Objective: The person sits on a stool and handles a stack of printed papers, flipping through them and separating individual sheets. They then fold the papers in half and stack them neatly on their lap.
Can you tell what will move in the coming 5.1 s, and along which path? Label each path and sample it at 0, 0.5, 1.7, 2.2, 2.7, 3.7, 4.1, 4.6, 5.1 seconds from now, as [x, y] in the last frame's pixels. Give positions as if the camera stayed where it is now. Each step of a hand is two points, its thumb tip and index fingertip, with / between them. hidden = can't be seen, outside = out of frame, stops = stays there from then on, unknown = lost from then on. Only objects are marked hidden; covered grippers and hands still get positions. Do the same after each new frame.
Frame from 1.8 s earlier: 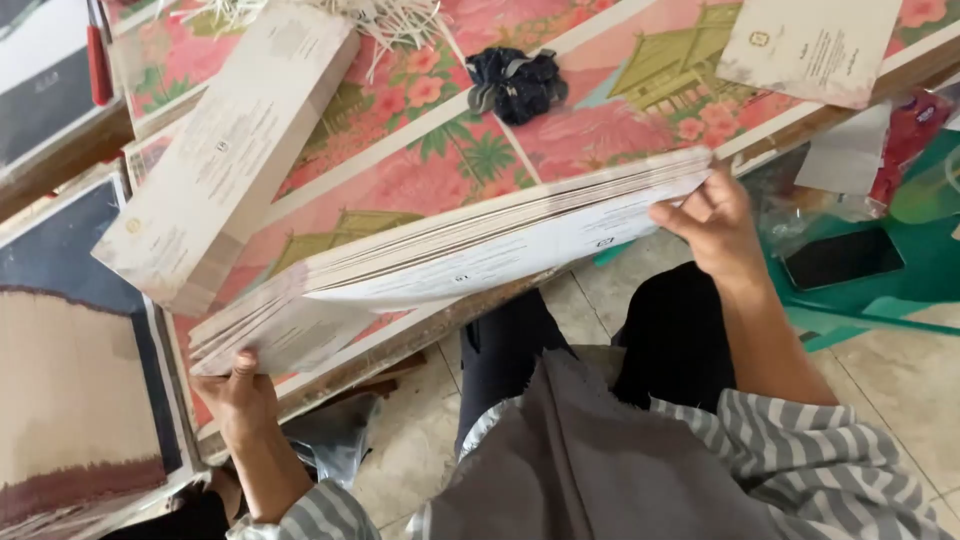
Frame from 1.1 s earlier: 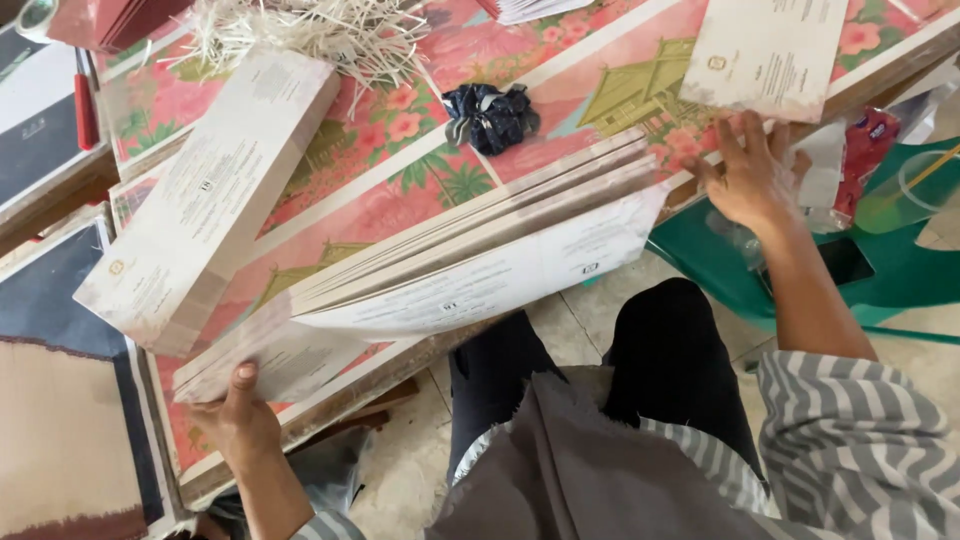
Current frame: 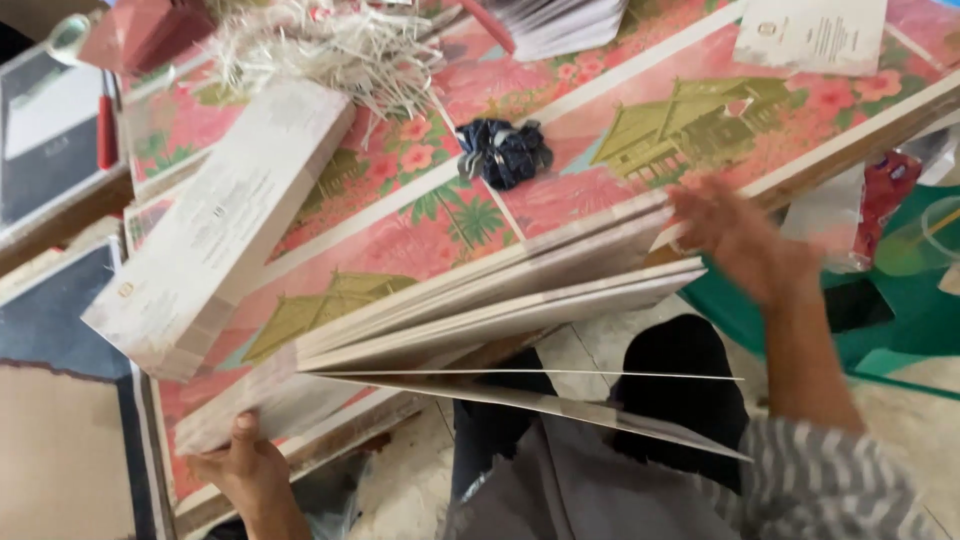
stack of long printed invitation cards: [435, 322] [443, 328] [436, 342] [421, 344] [432, 346] [436, 343] [440, 346] [433, 346] [432, 355]
left hand: [239, 411]/[236, 448] [244, 403]/[227, 456] [259, 428]/[239, 430] [237, 439]/[202, 418] [514, 352]/[489, 287] [495, 331]/[490, 303] [524, 341]/[520, 308] [524, 362]/[522, 315] [517, 358]/[512, 318]
right hand: [716, 201]/[703, 170] [650, 450]/[746, 322] [599, 306]/[617, 264] [587, 299]/[608, 295] [568, 274]/[613, 240] [483, 305]/[472, 265] [505, 293]/[520, 249] [569, 268]/[610, 238] [506, 295]/[492, 259]

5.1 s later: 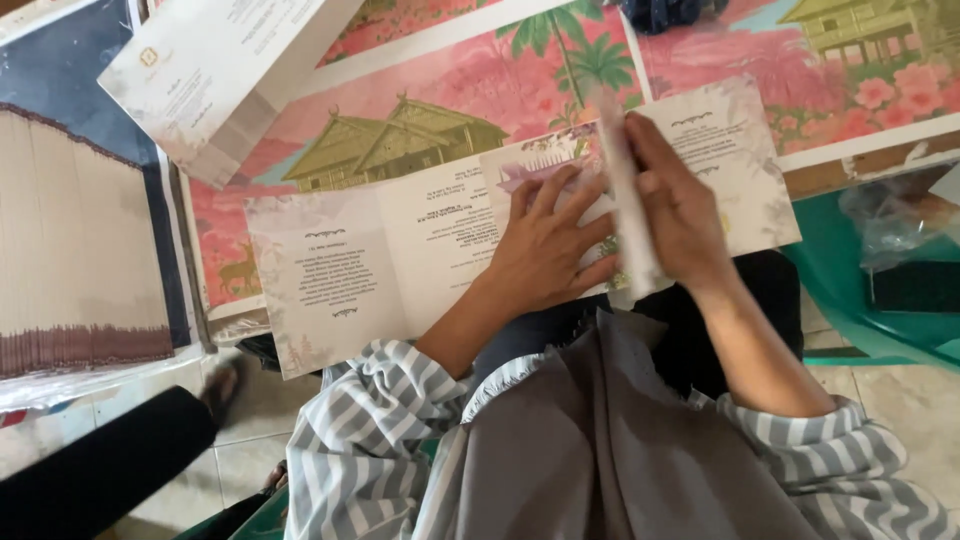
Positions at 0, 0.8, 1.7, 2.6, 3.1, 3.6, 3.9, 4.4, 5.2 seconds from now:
stack of long printed invitation cards: [518, 225] [507, 220] [500, 226] [497, 226] stops
left hand: [614, 253]/[624, 204] [644, 262]/[641, 196] [584, 222]/[577, 175] [645, 257]/[650, 197] [594, 205]/[610, 164] [650, 256]/[651, 207] [648, 254]/[654, 206] [649, 254]/[655, 205] [655, 253]/[657, 199]
right hand: [645, 173]/[634, 119] [708, 180]/[795, 156] [593, 197]/[590, 157] [730, 144]/[719, 130] [667, 133]/[672, 128] [718, 129]/[782, 118] [735, 145]/[786, 134] [801, 103]/[773, 78] [714, 73]/[714, 85]

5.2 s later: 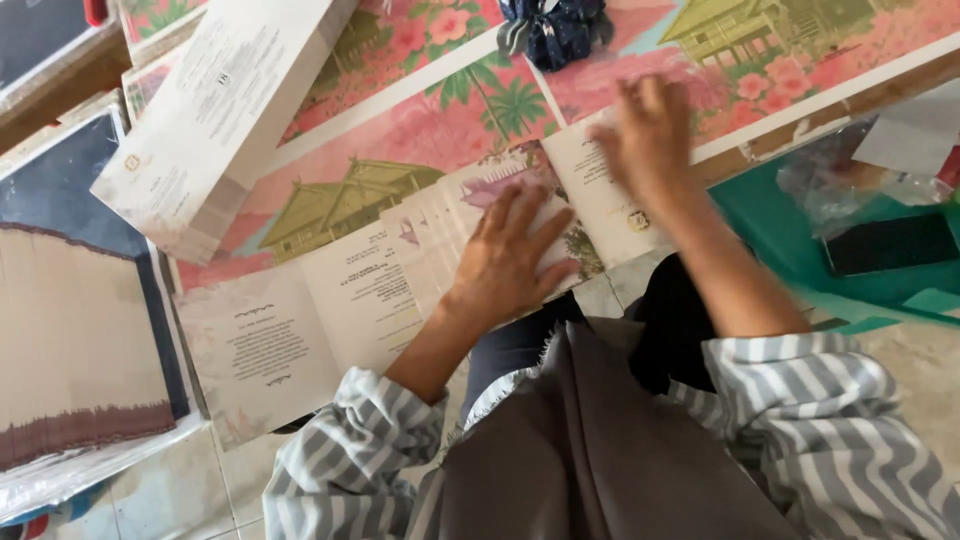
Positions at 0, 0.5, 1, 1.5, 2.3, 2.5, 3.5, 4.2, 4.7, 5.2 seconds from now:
stack of long printed invitation cards: [435, 255] [435, 261] [434, 261] [427, 268] [432, 262] [432, 262] [422, 262] [417, 264] [426, 265] [425, 261]
left hand: [579, 257]/[570, 210] [583, 274]/[575, 215] [571, 266]/[571, 214] [537, 231]/[523, 196] [575, 264]/[569, 214] [574, 263]/[567, 215] [486, 227]/[474, 205] [563, 281]/[560, 225] [541, 267]/[547, 220] [561, 253]/[558, 211]
right hand: [595, 99]/[605, 106] [616, 106]/[643, 97] [593, 156]/[583, 136] [556, 164]/[568, 145] [613, 110]/[635, 95] [617, 113]/[644, 89] [524, 183]/[532, 180] [631, 98]/[653, 78] [541, 167]/[529, 128] [619, 92]/[627, 91]

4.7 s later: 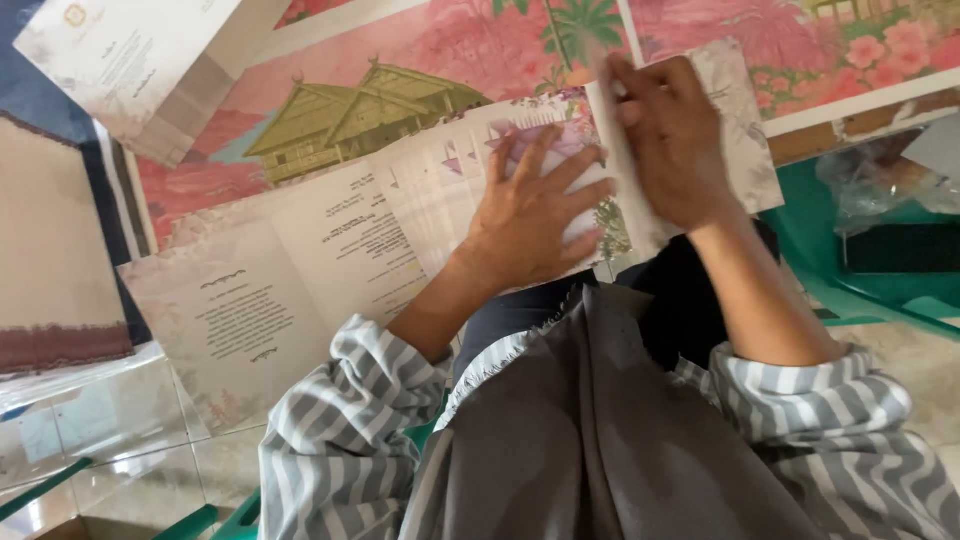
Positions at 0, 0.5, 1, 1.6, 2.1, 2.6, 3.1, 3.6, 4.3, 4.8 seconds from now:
stack of long printed invitation cards: [458, 210] [453, 205] [444, 206] [452, 207] [444, 202] [439, 204] [441, 200] [457, 204] [434, 204] [445, 199]
left hand: [586, 230]/[603, 178] [613, 219]/[620, 169] [621, 244]/[632, 187] [614, 244]/[614, 170] [619, 229]/[630, 179] [619, 251]/[629, 191] [619, 253]/[635, 189] [514, 153]/[523, 136] [609, 239]/[616, 187] [596, 236]/[613, 175]
right hand: [626, 112]/[613, 60] [721, 34]/[724, 36] [763, 41]/[763, 24] [617, 97]/[600, 65] [691, 57]/[713, 48] [712, 61]/[730, 32] [746, 82]/[718, 48] [570, 119]/[565, 92] [693, 61]/[728, 47] [630, 115]/[613, 67]

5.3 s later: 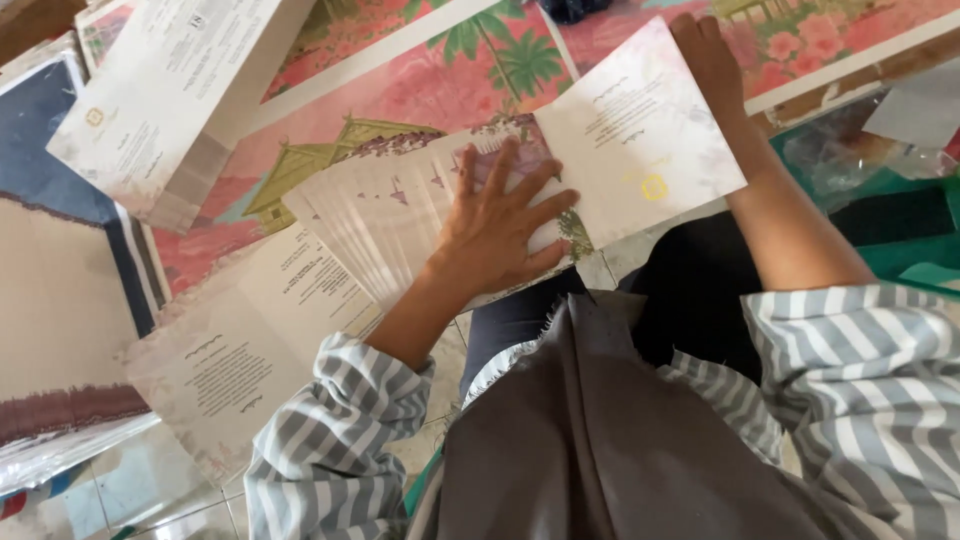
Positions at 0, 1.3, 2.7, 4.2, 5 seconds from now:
stack of long printed invitation cards: [413, 233] [408, 240] [511, 199] [503, 193] [506, 241]
dark blue crumpled cloth: [576, 8] [576, 8] [576, 8] [576, 8] outside
left hand: [569, 248]/[574, 198] [562, 256]/[565, 205] [700, 268]/[667, 150] [426, 243]/[446, 229] [484, 356]/[491, 344]
right hand: [674, 49]/[680, 42] [696, 130]/[695, 116] [633, 263]/[639, 253] [785, 27]/[723, 7] [664, 22]/outside

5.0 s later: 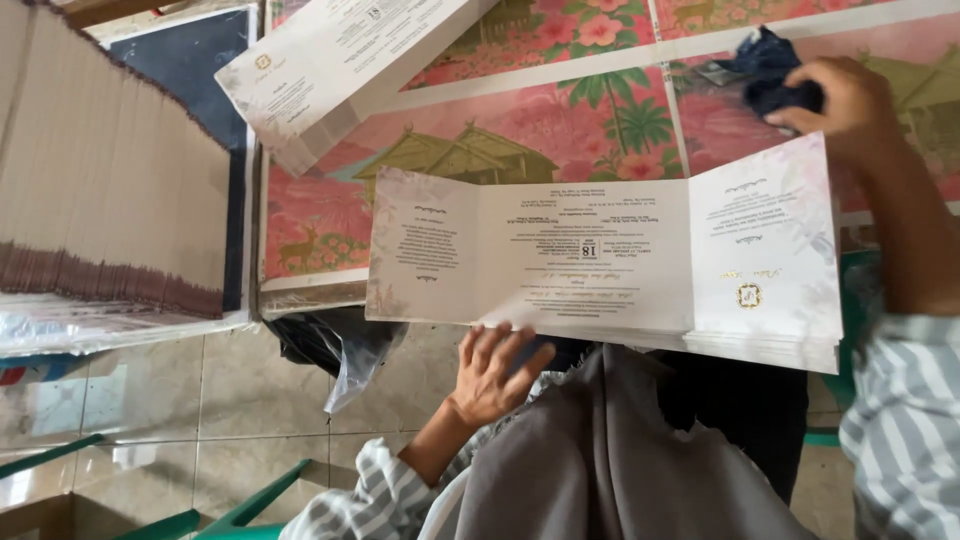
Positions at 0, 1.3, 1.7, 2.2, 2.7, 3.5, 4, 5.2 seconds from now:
stack of long printed invitation cards: [588, 258] [580, 287] [575, 275] [588, 321] [645, 295] [635, 289] [635, 294] [632, 278]
dark blue crumpled cloth: [768, 75] hidden hidden hidden hidden [846, 125] [876, 141] [856, 141]
left hand: [534, 355]/[547, 345] [499, 400]/[494, 373] [482, 394]/[471, 366] [521, 395]/[484, 335] [517, 353]/[500, 308] [530, 337]/[529, 315] [641, 325]/[638, 278] [616, 363]/[697, 319]
right hand: [774, 118]/[791, 84] [842, 308]/[779, 243] [615, 321]/[586, 296] [631, 430]/[642, 398] [705, 379]/[693, 366] [844, 119]/[876, 133] [656, 296]/[664, 219] [889, 179]/[890, 155]

